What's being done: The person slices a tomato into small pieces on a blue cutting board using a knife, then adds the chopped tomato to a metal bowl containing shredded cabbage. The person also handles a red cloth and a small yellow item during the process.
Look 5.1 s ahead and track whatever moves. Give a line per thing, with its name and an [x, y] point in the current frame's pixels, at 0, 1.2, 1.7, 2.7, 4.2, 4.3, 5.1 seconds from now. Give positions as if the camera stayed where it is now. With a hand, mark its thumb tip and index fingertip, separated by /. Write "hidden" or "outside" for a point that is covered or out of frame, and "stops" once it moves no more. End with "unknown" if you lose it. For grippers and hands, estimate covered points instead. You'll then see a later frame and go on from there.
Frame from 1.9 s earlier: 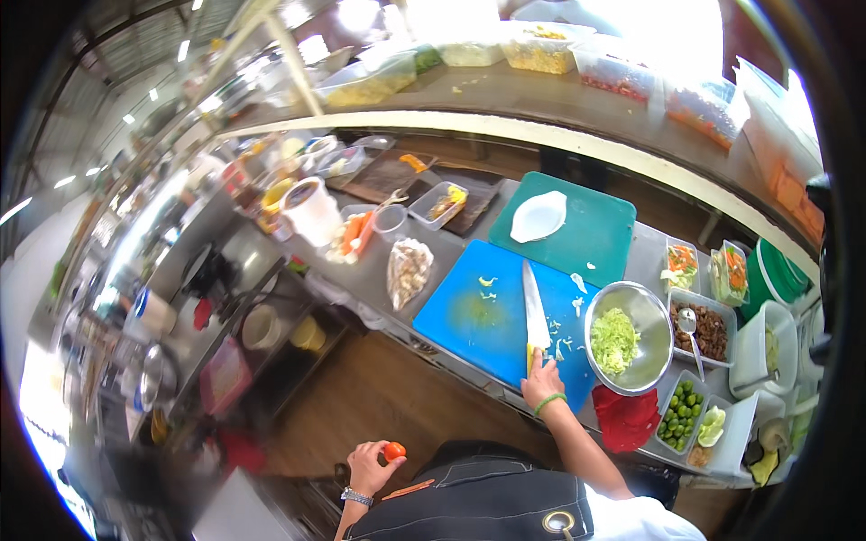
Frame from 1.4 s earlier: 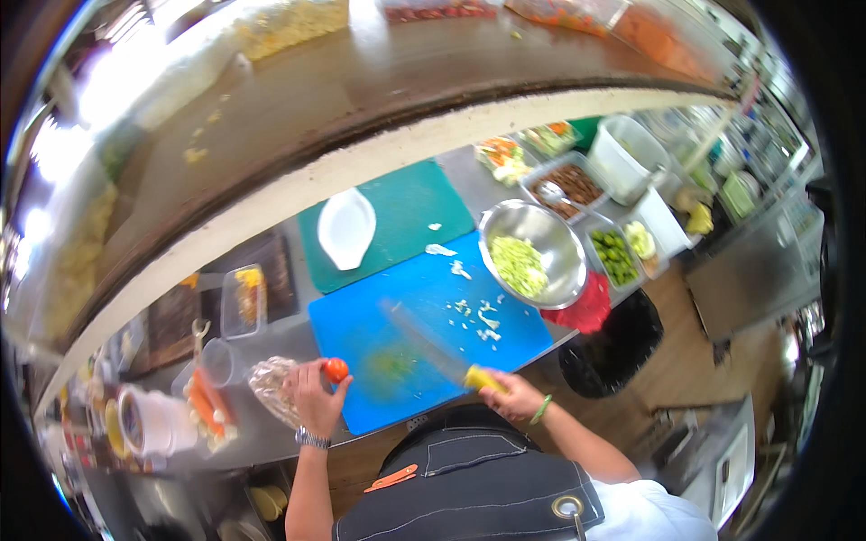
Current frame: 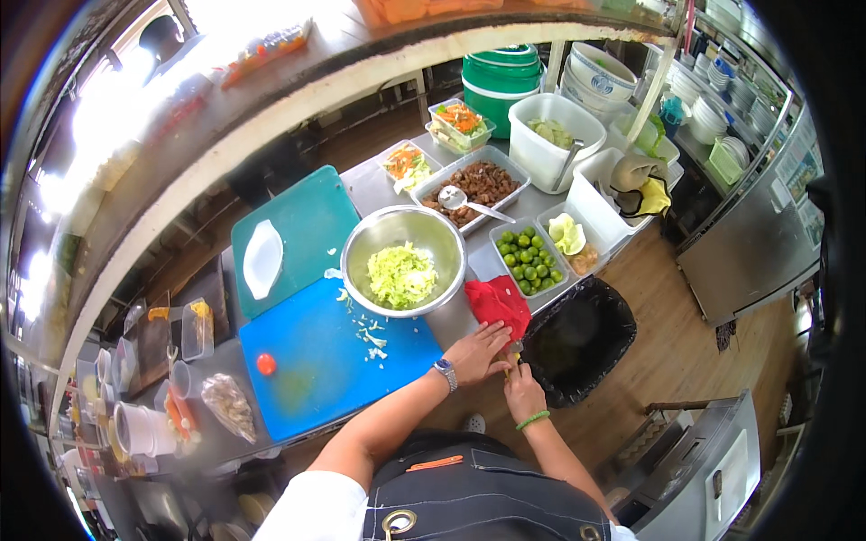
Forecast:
yellow-handled chef's knife: [513, 352] [320, 376] [287, 396] [341, 361] [302, 392] [301, 391] [287, 396]
red cloth: [498, 306] [462, 325] stops
left hand: [508, 364]/[507, 329] [275, 371]/[266, 354] [272, 368]/[265, 353] [281, 355]/[272, 340] [272, 372]/[271, 344] stops
right hand: [505, 382]/[509, 353] [350, 415]/[358, 406] [319, 438]/[328, 431] [363, 403]/[375, 392] [342, 427]/[351, 419] [344, 428]/[353, 418] [335, 433]/[324, 411]

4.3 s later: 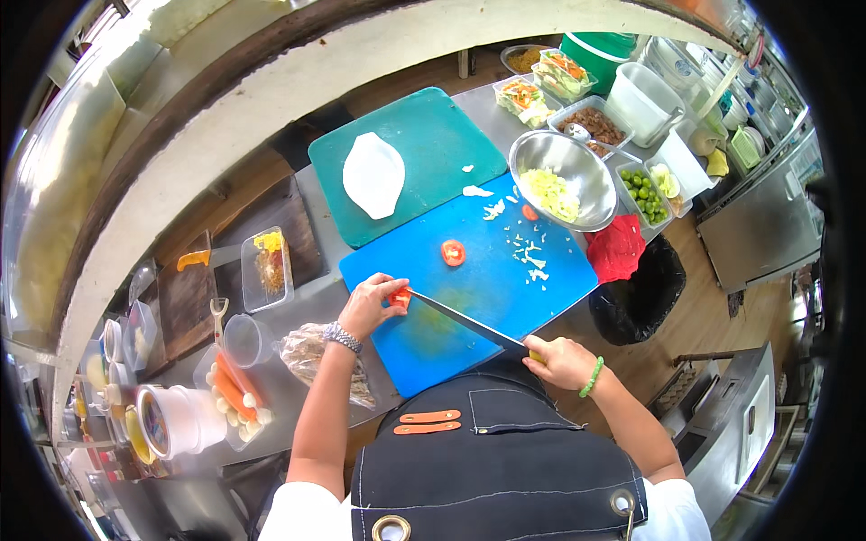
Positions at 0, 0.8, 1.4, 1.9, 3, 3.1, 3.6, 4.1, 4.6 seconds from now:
yellow-handled chef's knife: [478, 326] [464, 335] [480, 323] [478, 323] [514, 320] [513, 320] [512, 294] [490, 235] [494, 213]
left hand: [405, 311]/[407, 279] [402, 313]/[406, 279] [396, 314]/[415, 275] [416, 309]/[408, 281] [446, 283]/[454, 252] [446, 284]/[454, 253] [477, 259]/[480, 250] [480, 254]/[448, 209] outside
right hand: [527, 363]/[532, 350] [523, 370]/[508, 346] [536, 362]/[524, 338] [525, 360]/[517, 337] [545, 363]/[541, 348] [545, 361]/[541, 346] [554, 323]/[542, 310] [467, 262]/[451, 254] [505, 240]/[489, 231]

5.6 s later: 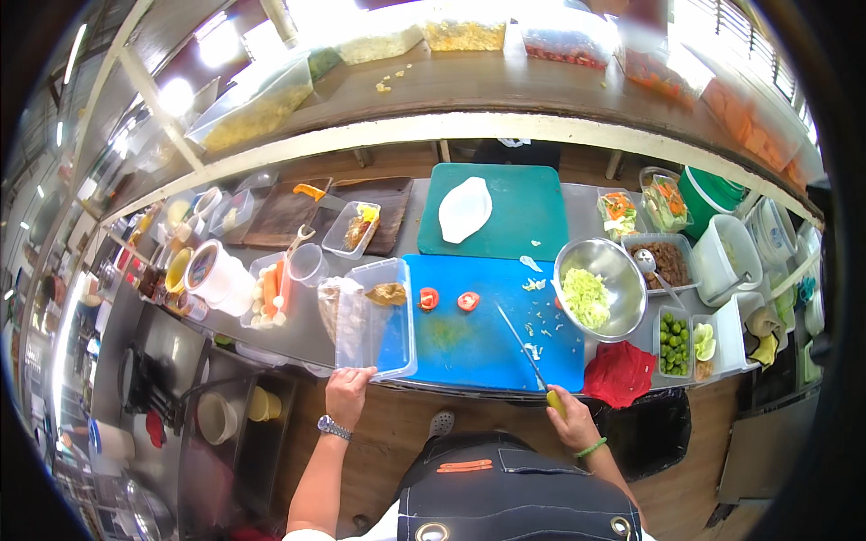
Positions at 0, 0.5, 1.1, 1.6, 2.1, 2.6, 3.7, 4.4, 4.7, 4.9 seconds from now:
yellow-handled chef's knife: [529, 357] [518, 367] [509, 360] [538, 358] [534, 335] stops
red tomato half: [468, 302] [468, 302] [472, 308] [464, 302] [613, 389] [702, 444] [728, 440] [604, 395] [531, 364] [477, 318]
large clear rectangular plastic container: [376, 318] [367, 291] stops
left hand: [368, 376]/[374, 369] [462, 318]/[477, 283] [463, 321]/[482, 302] [461, 314]/[465, 297] [608, 387]/[617, 375] [693, 429]/[695, 434] [725, 426]/[729, 424] [712, 455]/[720, 450] [520, 360]/[527, 353] [436, 306]/[445, 290]
right hand: [548, 411]/[551, 385] [533, 412]/[536, 390] [532, 407]/[534, 387] [543, 416]/[549, 395] [608, 385]/[609, 368] [698, 448]/[702, 437] [723, 435]/[733, 429] [699, 462]/[726, 449] [645, 496]/[663, 489] [656, 479]/[676, 471]

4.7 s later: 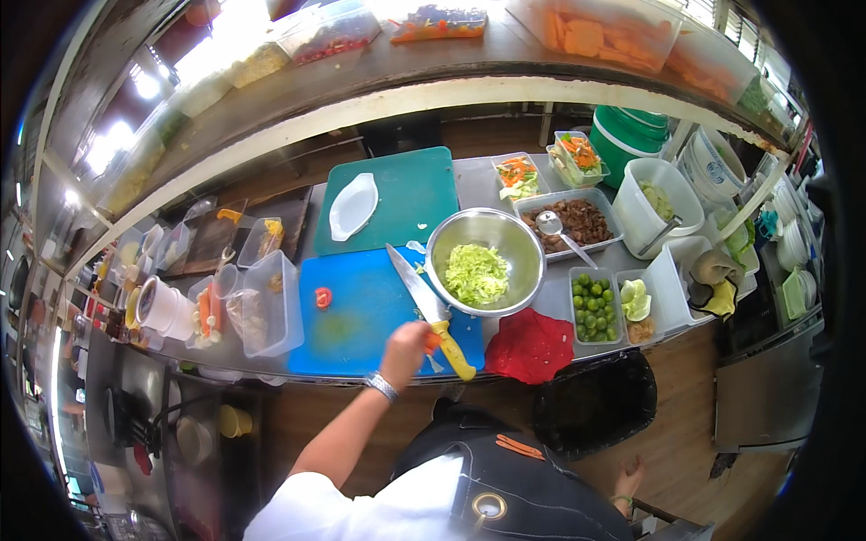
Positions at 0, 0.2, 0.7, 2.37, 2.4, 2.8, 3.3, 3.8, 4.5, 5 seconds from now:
yellow-handled chef's knife: [430, 310] [430, 310] [430, 310] [430, 310] [430, 310] [430, 310] [430, 310] [429, 305] [394, 332] [372, 309]
red tomato: [323, 298] hidden hidden [717, 427] [718, 426] [732, 405] [391, 341] [369, 327] [385, 345] [387, 351]
red tomato half: [430, 342] [445, 280] stops
left hand: [428, 339]/[432, 332] [347, 299]/[353, 283] [498, 307]/[508, 295] [693, 402]/[699, 399] [694, 402]/[700, 399] [699, 408]/[710, 403] [390, 335]/[384, 330] [351, 333]/[358, 322] [372, 353]/[382, 350] [380, 360]/[390, 358]
right hand: [620, 462]/[640, 451] [627, 443]/[649, 432] [599, 411]/[599, 405] [693, 410]/[692, 401] [693, 410]/[693, 400] [703, 402]/[700, 390] [572, 419]/[574, 403] [448, 353]/[452, 318] [422, 379]/[433, 365] [396, 356]/[409, 349]

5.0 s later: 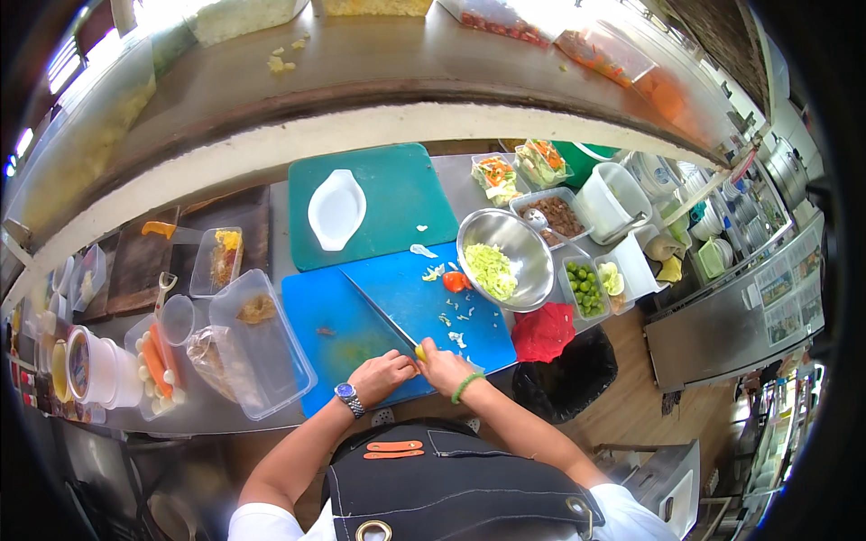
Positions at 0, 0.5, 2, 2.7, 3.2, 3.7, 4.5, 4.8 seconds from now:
yellow-handled chef's knife: [391, 323] [397, 339] [382, 329] [425, 330] [390, 327] [390, 331] [381, 332] [380, 333]
red tomato: [414, 365] [413, 353] [407, 358] [413, 358] [409, 363] [404, 365] [399, 368] [396, 369]
right hand: [420, 368]/[430, 358] [428, 379]/[437, 368] [411, 367]/[417, 350] [449, 378]/[457, 362] [420, 372]/[429, 358] [421, 375]/[432, 362] [407, 378]/[419, 365] [405, 380]/[416, 368]

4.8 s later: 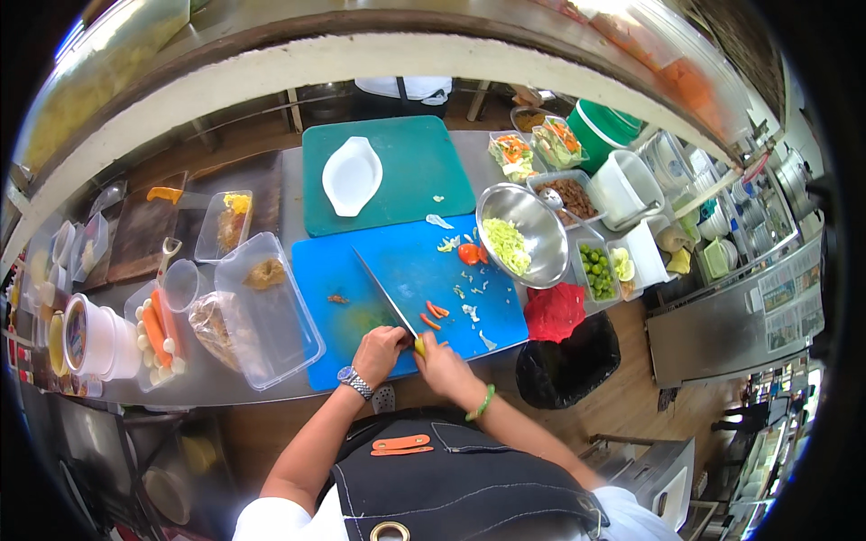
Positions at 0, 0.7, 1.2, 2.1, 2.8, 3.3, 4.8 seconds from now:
yellow-handled chef's knife: [392, 303] [475, 310] [455, 300] [406, 299] [414, 288] [408, 349] [402, 302]
red tomato: [407, 341] [435, 324] [439, 312] [439, 312] [439, 312] [430, 318] [424, 323]
left hand: [409, 343]/[404, 340] [428, 320]/[442, 311] [436, 345]/[431, 340] [407, 339]/[405, 334] [422, 349]/[410, 337] [422, 312]/[424, 303] [412, 335]/[412, 328]
right hand: [415, 353]/[427, 341] [480, 354]/[488, 347] [466, 352]/[477, 336] [427, 346]/[434, 336] [440, 339]/[451, 327] [427, 381]/[435, 373] [430, 349]/[438, 333]

